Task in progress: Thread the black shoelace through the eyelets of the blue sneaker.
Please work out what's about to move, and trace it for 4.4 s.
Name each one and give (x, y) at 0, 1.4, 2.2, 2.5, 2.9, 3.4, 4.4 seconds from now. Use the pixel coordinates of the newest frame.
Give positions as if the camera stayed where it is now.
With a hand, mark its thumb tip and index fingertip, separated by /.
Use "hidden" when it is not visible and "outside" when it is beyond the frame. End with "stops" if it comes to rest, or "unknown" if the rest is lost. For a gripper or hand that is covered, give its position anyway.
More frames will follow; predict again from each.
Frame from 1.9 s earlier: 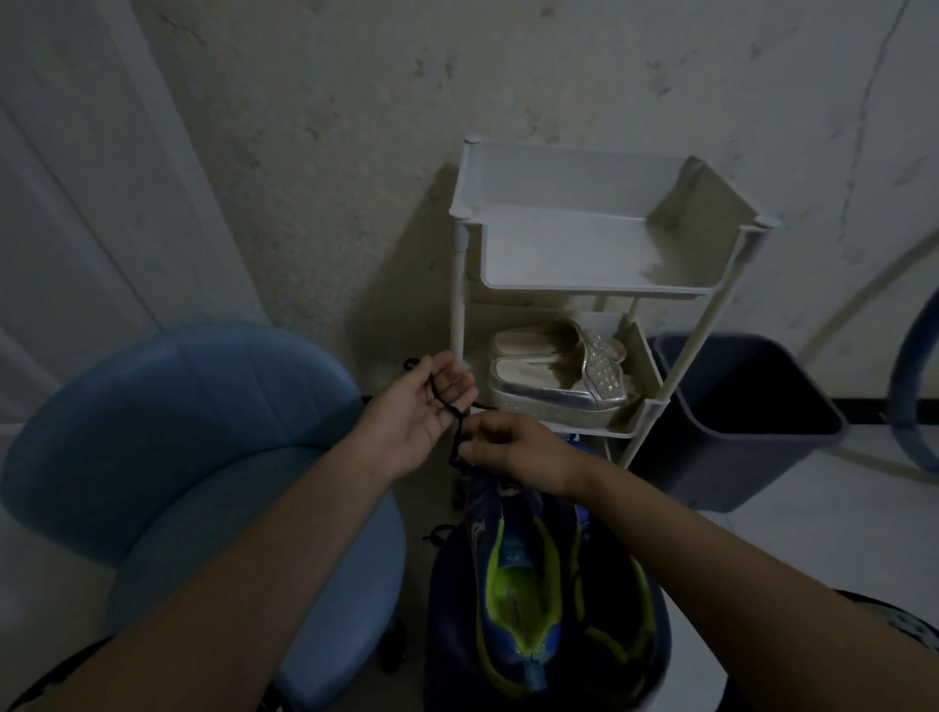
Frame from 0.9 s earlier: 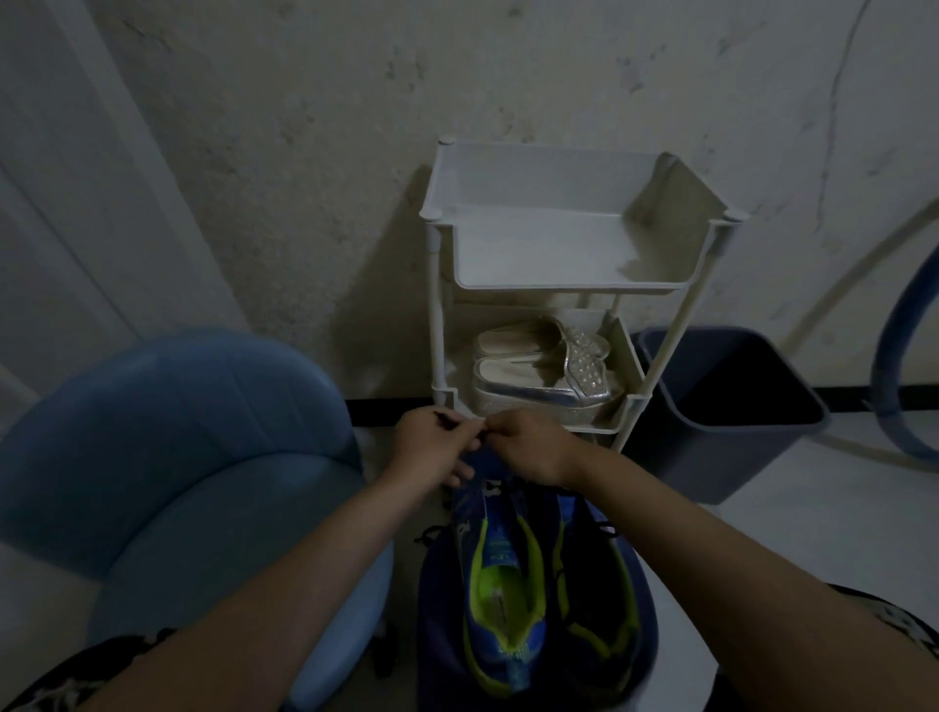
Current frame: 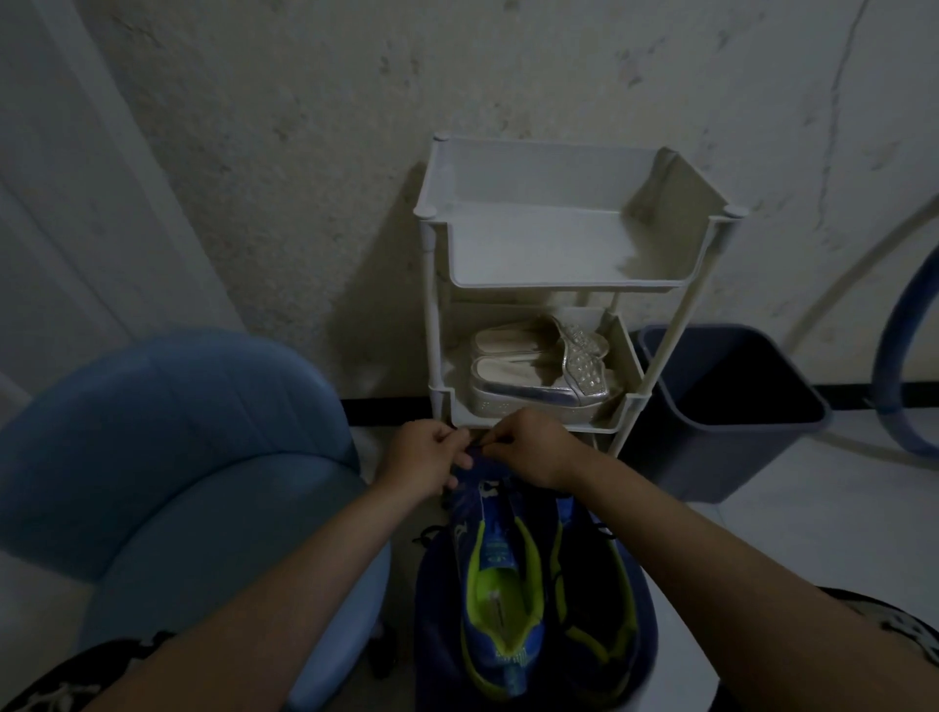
black shoelace: (475, 445) (479, 484) (480, 484) (477, 485) (474, 485) (438, 430) (447, 436)
left hand: (465, 433)/(465, 451) (464, 490)/(470, 478) (463, 487)/(469, 481) (466, 489)/(467, 485) (459, 484)/(465, 488) (387, 384)/(404, 389) (427, 405)/(446, 415)
right hand: (484, 446)/(483, 452) (488, 480)/(495, 481) (488, 476)/(498, 483) (491, 481)/(489, 489) (487, 481)/(487, 485) (477, 488)/(475, 458) (481, 474)/(463, 443)

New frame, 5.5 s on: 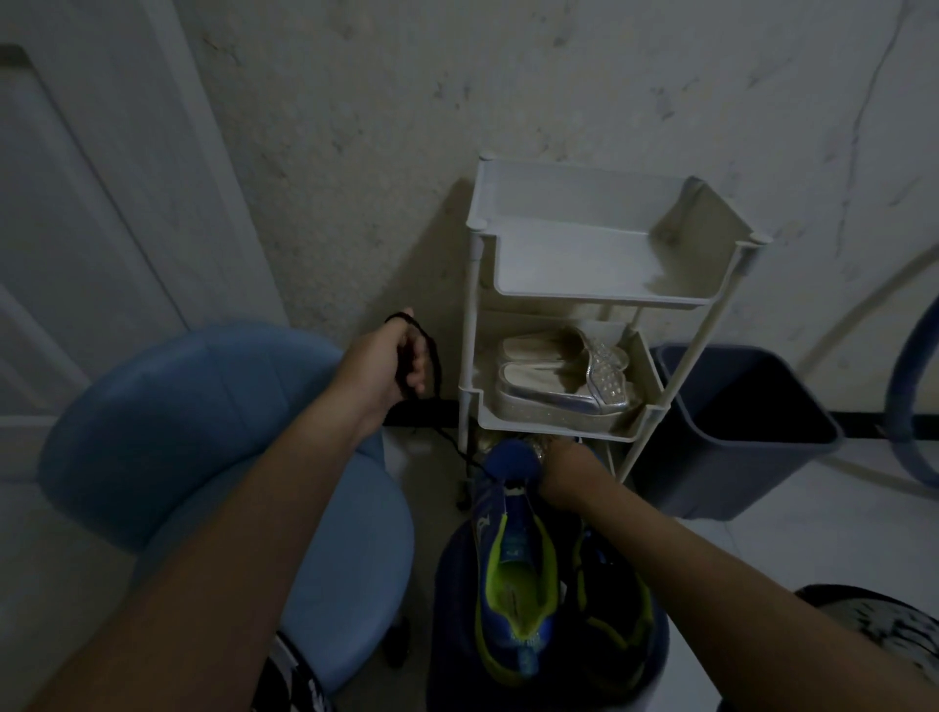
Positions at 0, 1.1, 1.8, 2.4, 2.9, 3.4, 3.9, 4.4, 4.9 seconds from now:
black shoelace: (425, 404) (521, 455) (548, 382) (622, 318) (641, 225) (659, 181) (433, 533) (485, 483) (468, 477)
blue sneaker with green lining: (514, 565) (567, 558) (567, 558) (567, 558) (567, 558) (567, 558) (567, 558) (567, 558) (524, 546)
left hand: (412, 314)/(427, 346) (520, 479)/(537, 456) (488, 278)/(494, 311) (506, 159)/(543, 171) outside outside (487, 400)/(469, 429) (488, 483)/(483, 475) (446, 461)/(446, 466)
right hand: (541, 479)/(548, 462) (513, 469)/(516, 476) (577, 371)/(529, 313) (605, 146)/(559, 203) outside outside (553, 394)/(560, 411) (528, 473)/(527, 469) (507, 494)/(526, 476)

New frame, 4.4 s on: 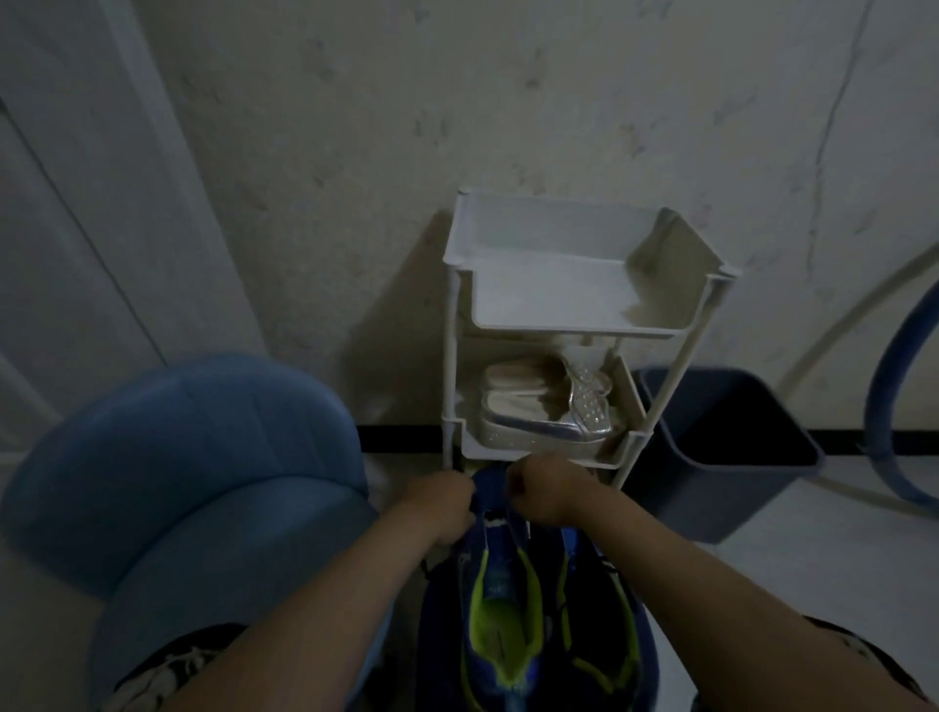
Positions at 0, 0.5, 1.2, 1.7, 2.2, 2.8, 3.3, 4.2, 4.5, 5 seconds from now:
black shoelace: (469, 517) (452, 510) (498, 459) (503, 506) (482, 519) (480, 520) (477, 526) (477, 457) (486, 439) (448, 426)
left hand: (472, 516)/(468, 508) (430, 494)/(430, 499) (495, 461)/(491, 467) (500, 526)/(472, 532) (469, 532)/(469, 534) (468, 522)/(469, 532) (464, 520)/(470, 522) (458, 439)/(468, 433) (474, 477)/(482, 501) (406, 370)/(442, 375)
right hand: (512, 505)/(511, 501) (491, 528)/(511, 509) (500, 461)/(492, 449) (506, 491)/(506, 494) (490, 509)/(498, 515) (490, 511)/(496, 516) (486, 515)/(486, 520) (471, 454)/(484, 477) (496, 413)/(492, 432) (455, 483)/(467, 504)

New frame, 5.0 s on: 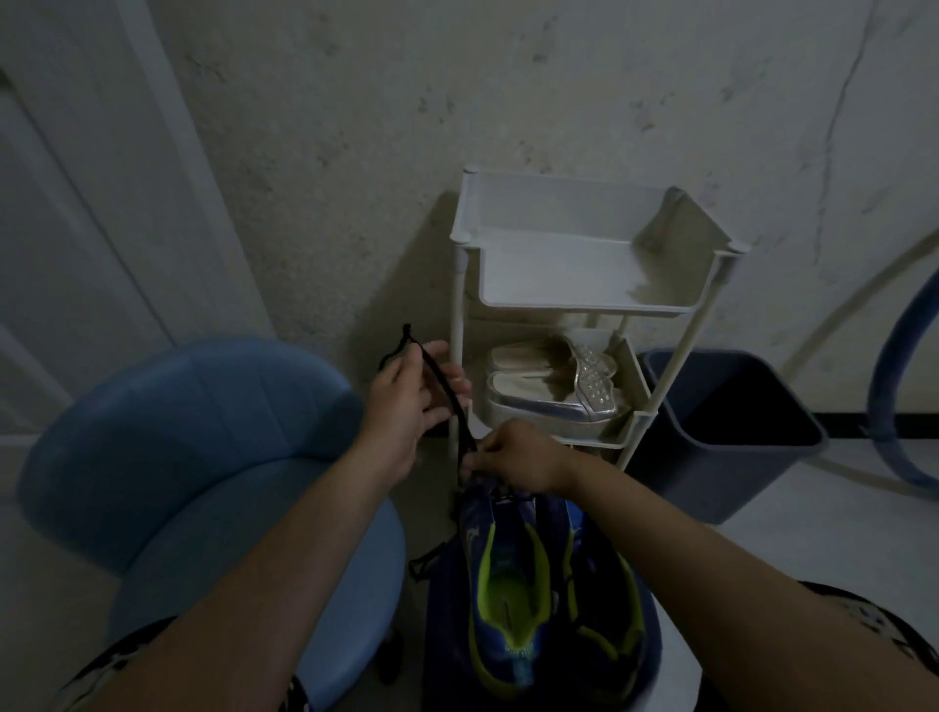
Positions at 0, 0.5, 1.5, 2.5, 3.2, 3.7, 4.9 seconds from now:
black shoelace: (455, 404) (490, 416) (426, 549) (437, 469) (504, 434) (492, 400) (482, 466)
left hand: (414, 347)/(449, 353) (484, 426)/(492, 450) (399, 511)/(400, 485) (464, 428)/(471, 443) (497, 459)/(500, 457) (439, 422)/(447, 437) (483, 439)/(482, 392)
right hand: (462, 460)/(474, 481) (498, 390)/(506, 418) (477, 519)/(461, 481) (470, 483)/(465, 461) (507, 395)/(494, 413) (562, 379)/(548, 387) (513, 410)/(497, 415)

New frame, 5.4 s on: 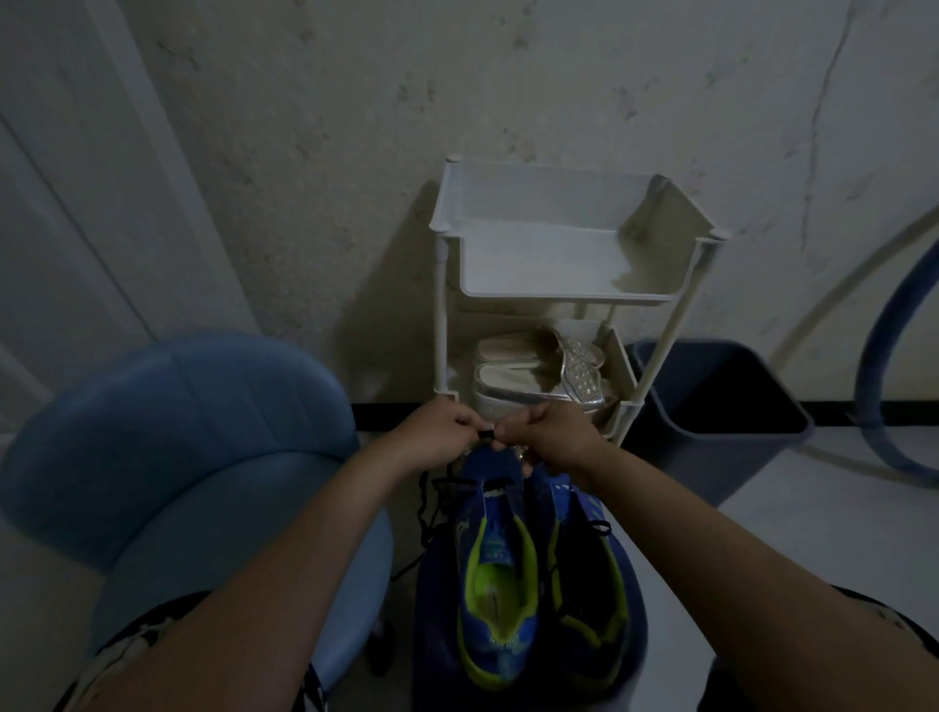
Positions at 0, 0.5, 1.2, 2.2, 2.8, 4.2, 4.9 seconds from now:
black shoelace: (481, 436) (483, 439) (503, 489) (508, 485) (527, 428) (517, 410) (501, 438)
left hand: (483, 431)/(498, 431) (476, 428)/(480, 441) (491, 486)/(494, 490) (501, 498)/(497, 479) (528, 458)/(514, 480) (504, 430)/(509, 405) (467, 500)/(468, 500)
right hand: (497, 430)/(498, 439) (495, 437)/(491, 444) (517, 495)/(532, 491) (523, 484)/(525, 493) (551, 397)/(545, 406) (519, 441)/(512, 463) (523, 415)/(513, 431)

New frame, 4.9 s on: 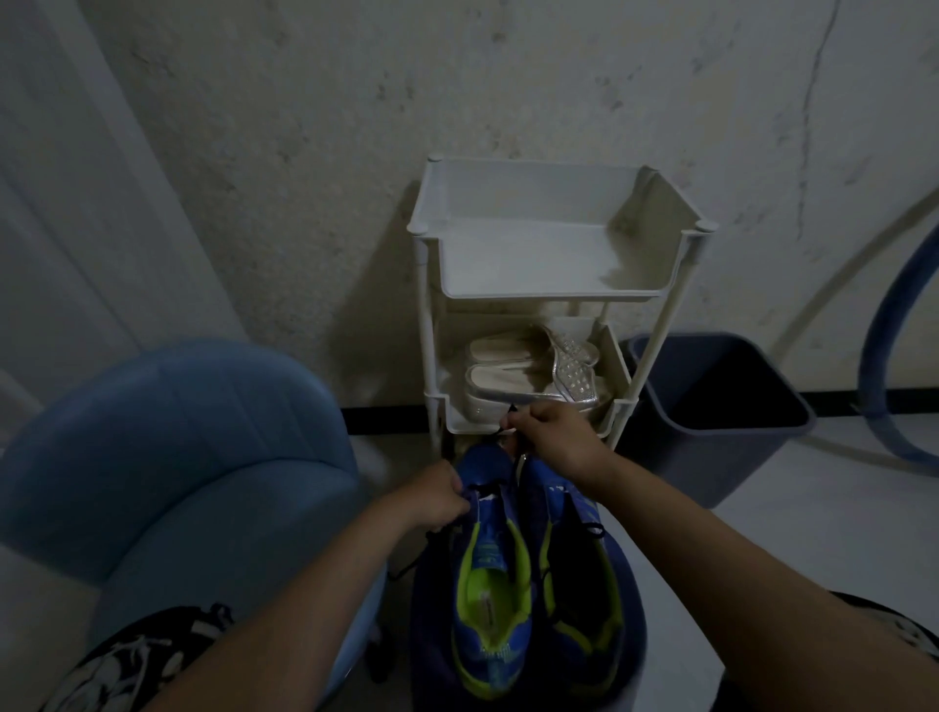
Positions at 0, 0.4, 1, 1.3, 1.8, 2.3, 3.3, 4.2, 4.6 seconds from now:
black shoelace: (491, 440) (472, 488) (467, 433) (440, 455) (468, 453) (457, 455) (485, 478) (465, 496) (462, 499)
left hand: (460, 504)/(460, 504) (445, 499)/(434, 502) (483, 436)/(486, 437) (409, 433)/(399, 453) (473, 450)/(462, 469) (436, 456)/(427, 476) (471, 466)/(458, 495) (452, 514)/(461, 507) (455, 511)/(463, 505)
right hand: (512, 417)/(502, 433) (523, 416)/(514, 433) (486, 433)/(493, 455) (525, 437)/(512, 440) (469, 462)/(452, 445) (529, 462)/(509, 420) (496, 456)/(495, 461) (475, 494)/(487, 502) (476, 492)/(496, 510)

